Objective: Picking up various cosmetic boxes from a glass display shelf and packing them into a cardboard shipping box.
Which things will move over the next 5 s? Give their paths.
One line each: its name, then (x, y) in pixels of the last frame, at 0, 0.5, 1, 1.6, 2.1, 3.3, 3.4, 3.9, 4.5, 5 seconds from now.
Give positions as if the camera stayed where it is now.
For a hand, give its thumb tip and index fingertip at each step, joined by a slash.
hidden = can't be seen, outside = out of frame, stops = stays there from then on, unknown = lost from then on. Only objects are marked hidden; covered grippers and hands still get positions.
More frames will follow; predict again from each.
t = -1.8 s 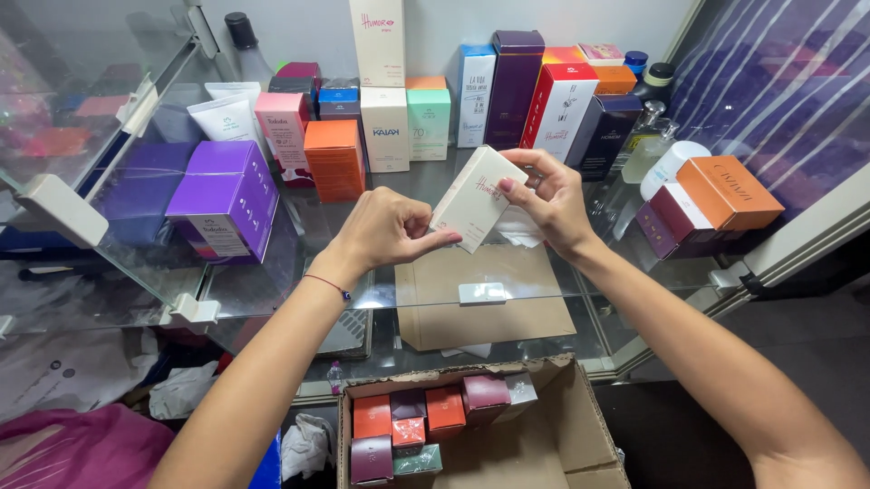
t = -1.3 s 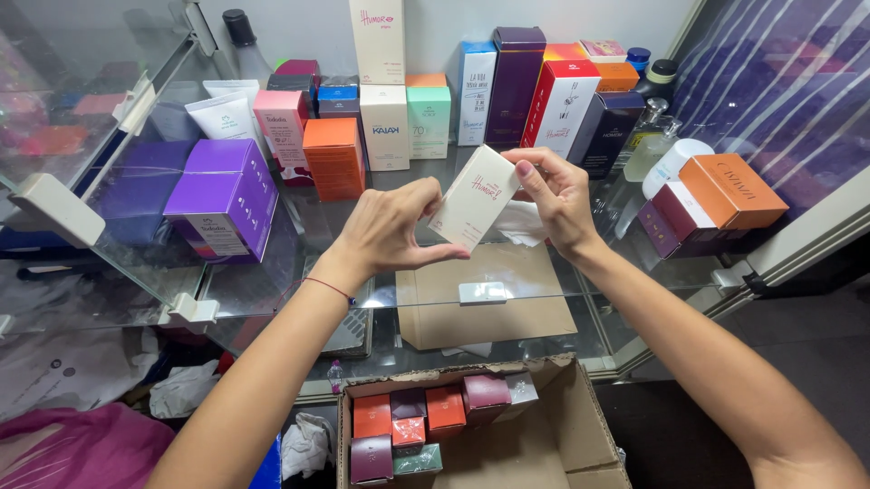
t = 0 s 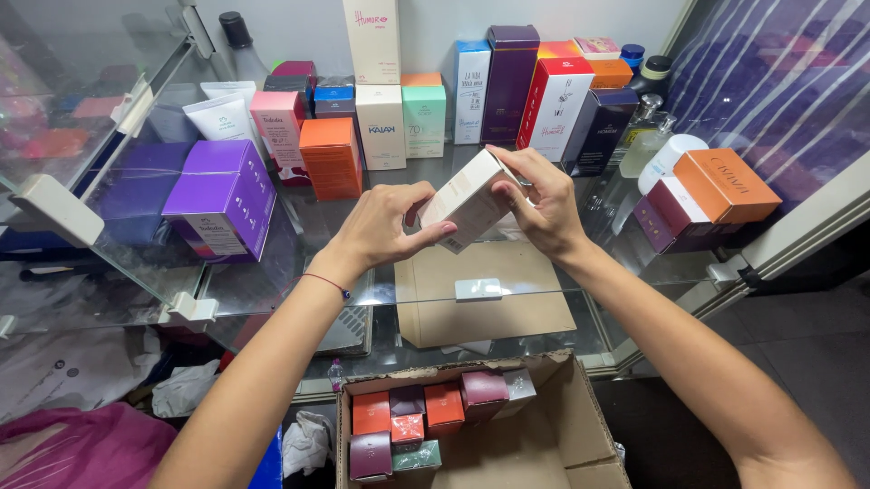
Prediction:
cream Humor perfume box: (470, 201) (471, 201) (503, 202) (487, 464) (451, 443) (460, 441) stops
orange Tododia box with pink stripe: (330, 158) (330, 158) (330, 158) (330, 158) (330, 158) (330, 158) (335, 143) (440, 186) (456, 189) (457, 186)
left hand: (451, 223)/(434, 213) (446, 213)/(434, 211) (432, 185)/(424, 217) (430, 183)/(414, 221) (432, 181)/(411, 223) (358, 171)/(329, 127) (362, 170)/(335, 128) (453, 230)/(430, 135) (455, 241)/(435, 146) (454, 236)/(436, 149)
right hand: (493, 185)/(489, 145) (522, 168)/(492, 145) (520, 202)/(540, 139) (501, 484)/(489, 444) (466, 455)/(457, 430) (459, 174)/(461, 174) (457, 179)/(456, 176) (440, 199)/(445, 137) (480, 172)/(463, 140) (480, 171)/(463, 139)

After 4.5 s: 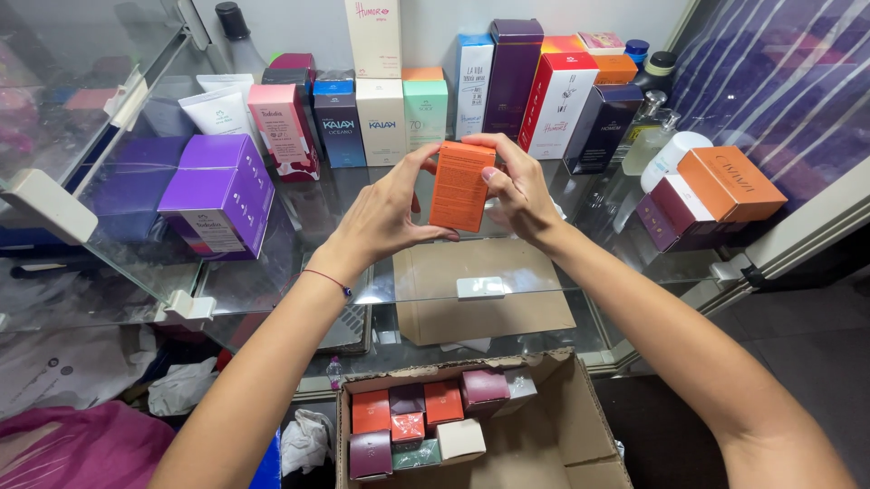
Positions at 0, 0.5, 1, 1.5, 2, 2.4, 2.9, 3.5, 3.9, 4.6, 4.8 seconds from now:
orange Tododia box with pink stripe: (461, 187) (462, 185) (459, 172) (450, 172) (460, 178) (464, 179) (461, 182) (553, 431) (508, 441) (493, 449) (503, 438)
left hand: (458, 240)/(438, 144) (457, 234)/(439, 146) (440, 212)/(473, 175) (454, 214)/(436, 133) (445, 215)/(443, 145) (436, 214)/(440, 152) (437, 212)/(441, 150) (439, 200)/(425, 177) (437, 191)/(418, 185) (432, 182)/(411, 191) (412, 170)/(401, 174)
right hand: (485, 170)/(466, 137) (484, 169)/(467, 136) (482, 153)/(465, 131) (492, 157)/(469, 119) (494, 151)/(473, 123) (502, 143)/(471, 131) (477, 167)/(468, 131) (569, 459)/(537, 388) (537, 456)/(505, 426) (480, 447)/(490, 437) (485, 394)/(504, 382)

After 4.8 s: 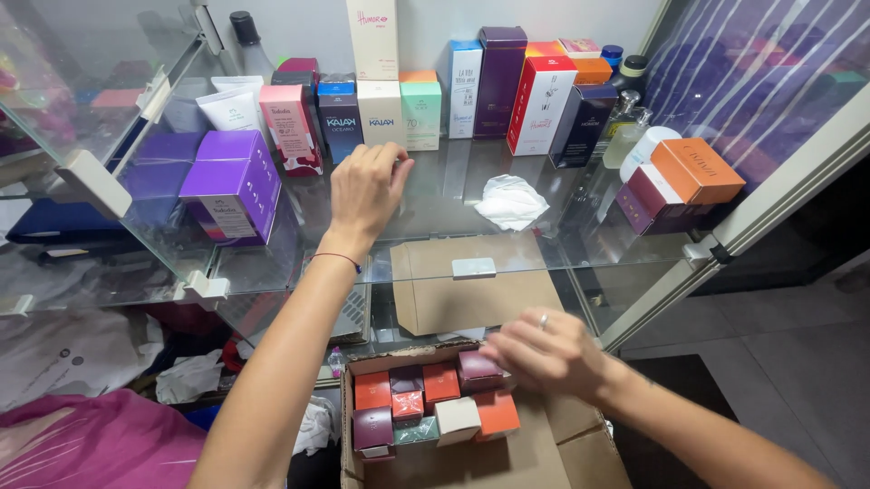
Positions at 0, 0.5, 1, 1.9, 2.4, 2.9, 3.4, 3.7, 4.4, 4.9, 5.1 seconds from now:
cream Humor perfume box: (374, 39) (374, 39) (386, 25) (475, 158) (471, 173) (466, 168) (460, 164) (455, 174) (463, 171) (493, 188) (560, 301)
left hand: (408, 163)/(398, 165) (395, 81)/(336, 41) (405, 58)/(367, 47) (474, 214)/(459, 142) (470, 224)/(459, 137) (479, 233)/(458, 129) (454, 187)/(441, 134) (437, 163)/(452, 178) (450, 175)/(451, 154) (433, 164)/(443, 148) (436, 164)/(442, 148)
right hand: (477, 355)/(495, 345) (469, 148)/(483, 158) (484, 144)/(493, 156) (503, 136)/(492, 113) (495, 147)/(480, 125) (485, 148)/(477, 124) (470, 163)/(475, 120) (476, 161)/(465, 122) (486, 146)/(473, 124) (498, 196)/(511, 144) (569, 308)/(569, 252)

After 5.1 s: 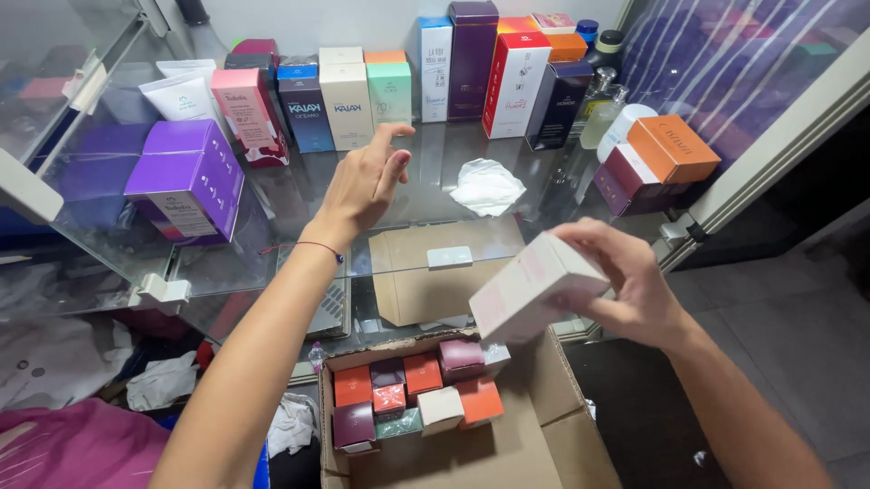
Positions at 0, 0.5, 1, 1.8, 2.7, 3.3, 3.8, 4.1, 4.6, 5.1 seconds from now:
cream Humor perfume box: (537, 289) (524, 373) (517, 356) stops
cream Kaiak box with blue lettering: (347, 107) (347, 107) (347, 107) (343, 100) (398, 120) (415, 158) (421, 164) (422, 165) (422, 165) (416, 161)
left hand: (406, 151)/(412, 133) (405, 149)/(407, 134) (405, 148)/(406, 136) (365, 141)/(356, 95) (409, 139)/(393, 100) (418, 203)/(393, 118) (422, 218)/(402, 122) (423, 219)/(404, 124) (422, 221)/(405, 126) (430, 224)/(402, 132)
right hand: (546, 296)/(545, 239) (547, 394)/(533, 365) (542, 354)/(531, 353) (429, 140)/(431, 130) (416, 150)/(433, 85) (429, 148)/(428, 107) (457, 125)/(430, 115) (461, 125)/(432, 116) (458, 125)/(433, 118) (430, 151)/(433, 119)

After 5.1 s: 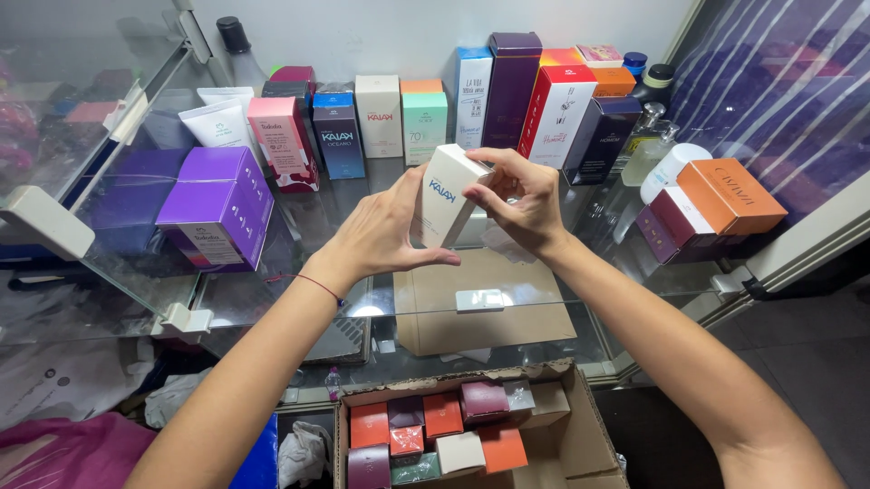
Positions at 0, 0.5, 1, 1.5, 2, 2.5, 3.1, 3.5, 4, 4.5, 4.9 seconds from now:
cream Kaiak box with blue lettering: (450, 197) (439, 202) (447, 204) (450, 203) (450, 202) (536, 252) (547, 452) (541, 435) stops
left hand: (461, 262)/(437, 165) (428, 194)/(442, 149) (434, 204)/(427, 204) (440, 213)/(434, 185) (438, 211)/(436, 183) (414, 190)/(428, 178) (410, 181)/(416, 182) (409, 182)/(416, 183) (404, 180)/(401, 179) (353, 168)/(335, 106) (346, 160)/(347, 127)
right hand: (465, 186)/(470, 153) (467, 193)/(447, 147) (462, 192)/(454, 147) (492, 168)/(458, 144) (487, 184)/(458, 142) (551, 264)/(568, 195) (573, 458)/(559, 440) (547, 452)/(554, 413) (498, 201)/(524, 217) (465, 182)/(483, 194) (458, 182)/(475, 194)

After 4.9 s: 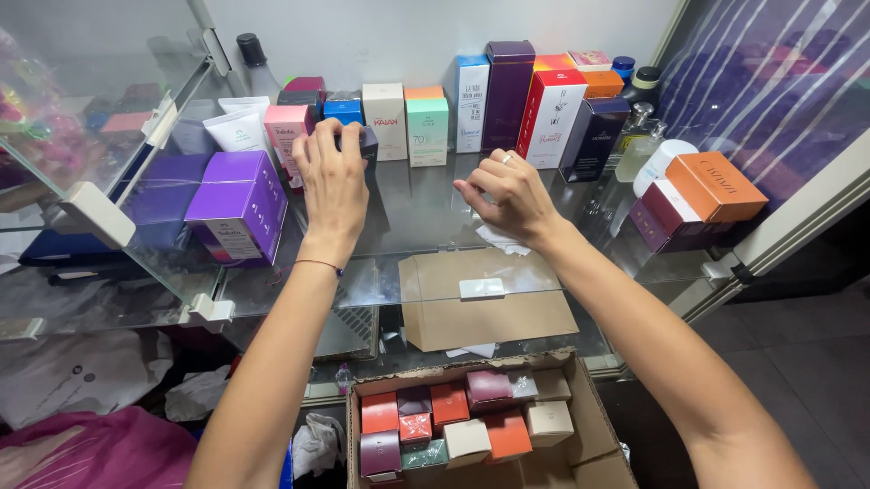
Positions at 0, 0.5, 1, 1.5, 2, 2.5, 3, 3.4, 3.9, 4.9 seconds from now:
dark blue Kaiak Oceano box: (359, 149) (453, 180) (454, 193) (455, 197) (452, 201) (437, 187) (447, 201) (450, 202) (451, 377) outside
left hand: (354, 165)/(356, 133) (467, 194)/(463, 149) (461, 239)/(449, 163) (465, 249)/(451, 163) (459, 246)/(447, 173) (442, 202)/(434, 181) (448, 208)/(430, 221) (445, 207)/(433, 217) (419, 178)/(422, 200) (425, 181)/(419, 208)
right hand: (460, 182)/(475, 193) (443, 196)/(446, 153) (468, 170)/(459, 151) (475, 169)/(457, 154) (477, 171)/(458, 153) (461, 189)/(456, 142) (461, 186)/(462, 177) (466, 177)/(460, 172) (468, 374)/(467, 321) outside/(410, 488)

